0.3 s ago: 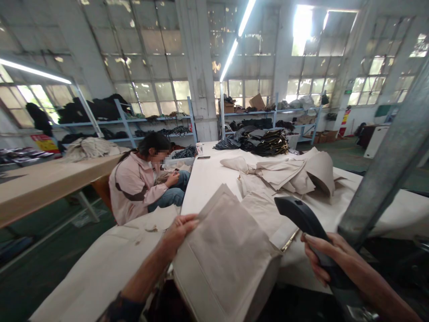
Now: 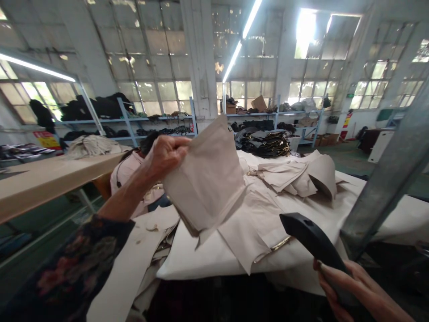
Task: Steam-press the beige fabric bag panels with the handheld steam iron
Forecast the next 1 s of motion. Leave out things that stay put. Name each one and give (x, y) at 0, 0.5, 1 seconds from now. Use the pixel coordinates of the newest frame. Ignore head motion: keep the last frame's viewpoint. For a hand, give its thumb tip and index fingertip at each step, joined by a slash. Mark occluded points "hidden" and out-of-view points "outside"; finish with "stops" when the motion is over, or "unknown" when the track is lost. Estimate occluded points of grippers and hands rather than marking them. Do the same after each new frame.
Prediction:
black handheld steam iron: (316, 243) (289, 253) (264, 261)
beige fabric bag panel: (206, 179) (226, 219) (217, 222)
left hand: (187, 149)/(193, 147) (236, 238)/(242, 237) (221, 265)/(228, 253)

